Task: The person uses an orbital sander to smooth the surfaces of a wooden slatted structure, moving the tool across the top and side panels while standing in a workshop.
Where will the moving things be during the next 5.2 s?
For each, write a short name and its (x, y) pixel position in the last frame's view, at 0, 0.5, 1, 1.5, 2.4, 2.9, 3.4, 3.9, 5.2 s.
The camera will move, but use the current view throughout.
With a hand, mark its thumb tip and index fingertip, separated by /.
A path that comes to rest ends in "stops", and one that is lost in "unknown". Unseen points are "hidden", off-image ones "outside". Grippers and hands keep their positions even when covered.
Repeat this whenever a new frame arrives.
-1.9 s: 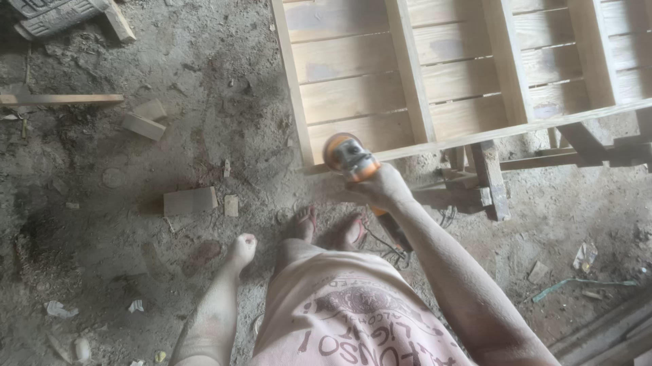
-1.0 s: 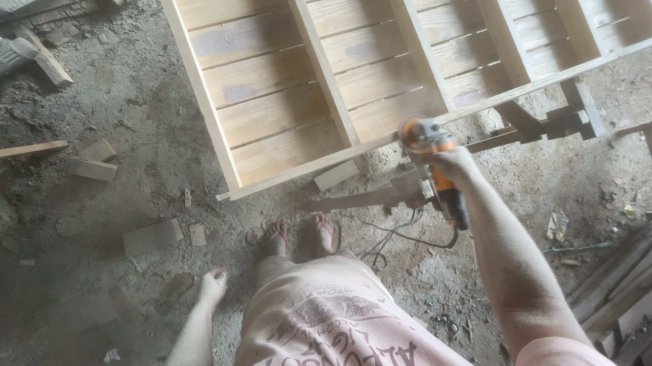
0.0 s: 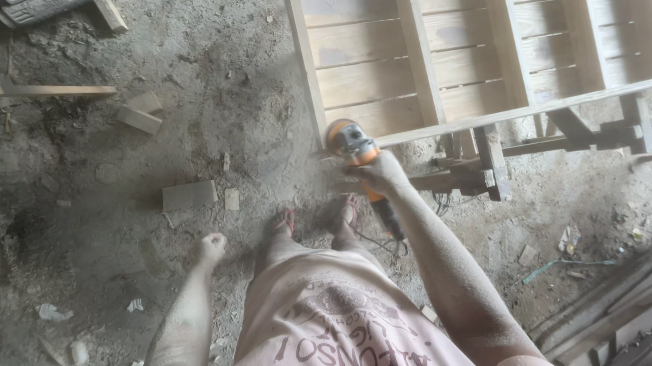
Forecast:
orange corded disc sander: (368, 171) (443, 170) (365, 177) (427, 177) outside (538, 129) outside outside outside
left hand: (227, 232)/(225, 231) (227, 260)/(226, 260) (218, 254)/(215, 252) (268, 199)/(265, 191) (394, 113)/(385, 115) (388, 116)/(381, 118) (452, 100)/(443, 102) (531, 78)/(516, 84) (561, 77)/(547, 80)
right hand: (346, 174)/(359, 165) (420, 160)/(436, 156) (343, 175)/(357, 167) (406, 175)/(420, 168) (646, 102)/outside (531, 135)/(533, 127) (640, 109)/(643, 106) outside outside

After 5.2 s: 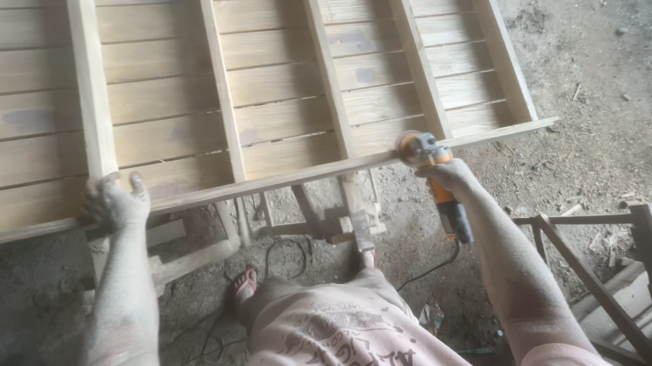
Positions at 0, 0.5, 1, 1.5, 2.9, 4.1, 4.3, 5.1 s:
orange corded disc sander: (438, 178) (587, 150) (531, 158) (535, 157) (424, 174) outside outside outside
left hand: (134, 176)/(119, 180) (278, 152)/(259, 149) (274, 158)/(262, 158) (271, 162)/(264, 162) (284, 198)/(270, 185) outside outside outside
right hand: (418, 178)/(430, 174) (571, 139)/(590, 141) (513, 155)/(516, 148) (520, 157)/(525, 152) (402, 177)/(407, 166) outside outside outside

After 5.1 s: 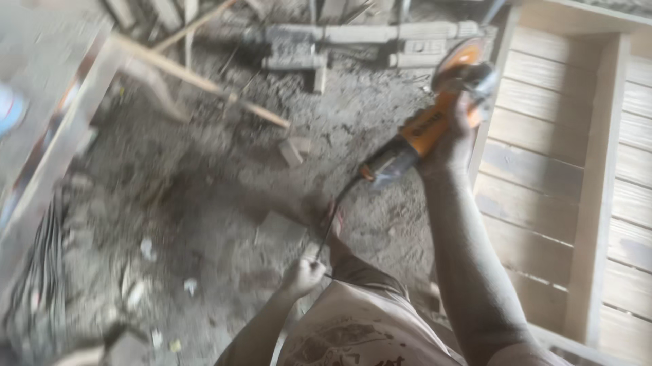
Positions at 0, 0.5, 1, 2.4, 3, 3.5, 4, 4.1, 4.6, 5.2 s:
orange corded disc sander: (433, 120) (588, 74) (524, 168) (473, 93) (430, 230) (466, 108) outside outside (476, 75) outside
left hand: (324, 256)/(318, 259) (273, 19)/(262, 25) outside (591, 3)/(595, 5) (589, 7)/(590, 3) (595, 2)/(579, 11) outside/(550, 7) outside outside outside
right hand: (462, 95)/(450, 87) (644, 70)/(617, 58) (562, 159)/(573, 180) (474, 80)/(472, 90) (447, 225)/(440, 236) (479, 99)/(468, 117) outside outside (491, 70)/(481, 81) outside

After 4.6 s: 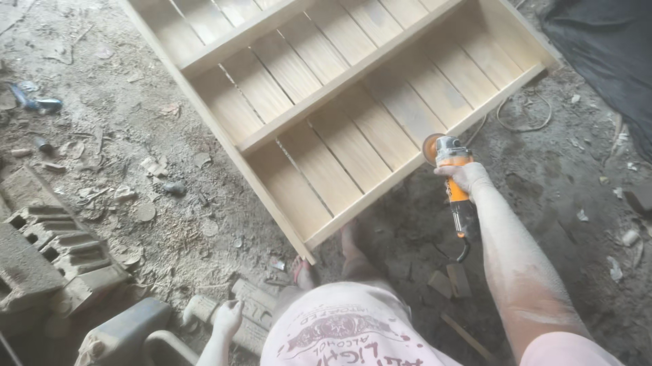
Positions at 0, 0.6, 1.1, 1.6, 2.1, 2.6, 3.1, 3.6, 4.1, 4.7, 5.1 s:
orange corded disc sander: (454, 178) (337, 254) (390, 239) (389, 234) (515, 136) (552, 90) (410, 90) (460, 22) outside (339, 93) (285, 130)
left hand: (245, 297)/(239, 297) (233, 307)/(228, 305) (226, 316)/(223, 316) (238, 265)/(236, 261) (270, 185)/(266, 185) (268, 178)/(252, 185) (256, 158)/(241, 166) (256, 154)/(241, 165) (256, 152)/(240, 162) (247, 150)/(240, 160) (239, 155)/(238, 160)
right hand: (433, 176)/(440, 175) (321, 270)/(342, 260) (367, 233)/(382, 230) (371, 238)/(388, 230) (496, 127)/(501, 126) (534, 87)/(537, 86) (402, 101)/(405, 96) (443, 24)/(450, 23) outside (321, 96)/(336, 90) (274, 141)/(290, 132)

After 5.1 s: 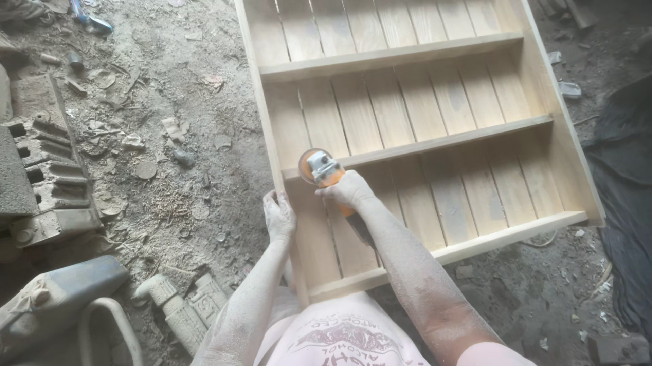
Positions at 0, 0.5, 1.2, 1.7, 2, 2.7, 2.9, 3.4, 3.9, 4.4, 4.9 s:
orange corded disc sander: (334, 186) (397, 180) (309, 198) (383, 189) (323, 200) (414, 182) (475, 169) (574, 142) (576, 137) (435, 172) (414, 238)
left hand: (281, 191)/(276, 191) (280, 191)/(275, 191) (278, 191)/(276, 192) (279, 191)/(276, 192) (278, 191)/(277, 191) (279, 191)/(276, 192) (281, 189)/(279, 196) (287, 184)/(281, 201) (288, 189)/(281, 203) (283, 190)/(280, 200) (304, 272)/(300, 267)
right hand: (321, 194)/(337, 189) (381, 169)/(389, 169) (284, 194)/(305, 194) (364, 174)/(373, 177) (300, 190)/(319, 193) (394, 176)/(404, 179) (457, 165)/(463, 165) (554, 130)/(556, 129) (557, 130)/(560, 128) (429, 181)/(431, 172) (426, 249)/(415, 239)

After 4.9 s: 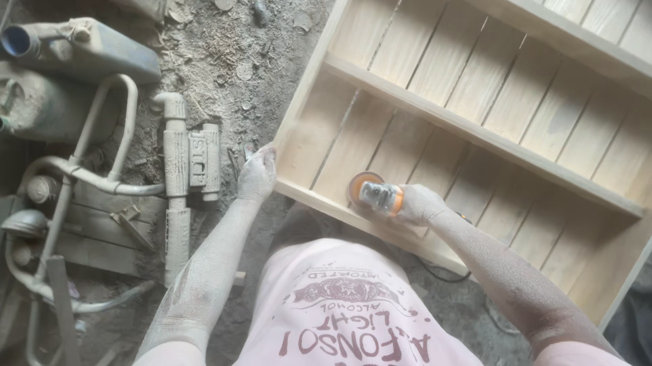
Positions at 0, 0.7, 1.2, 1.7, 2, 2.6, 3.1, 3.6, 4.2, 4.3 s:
orange corded disc sander: (392, 199) (386, 199) (364, 170) (376, 150) (358, 152) (330, 167) (363, 114) (349, 159) (359, 119) (357, 112)
left hand: (272, 150)/(273, 146) (270, 153)/(268, 154) (270, 151)/(270, 155) (269, 151)/(271, 156) (265, 151)/(269, 157) (261, 149)/(266, 153) (263, 149)/(268, 154) (330, 203)/(332, 184) (362, 151)/(345, 115) (362, 147)/(346, 111)
right hand: (394, 215)/(392, 201) (388, 217)/(390, 206) (359, 188)/(363, 176) (371, 166)/(378, 154) (352, 169)/(361, 158) (330, 184)/(336, 169) (354, 130)/(364, 119) (356, 178)/(358, 168) (343, 115)/(354, 116) (344, 118)/(362, 119)

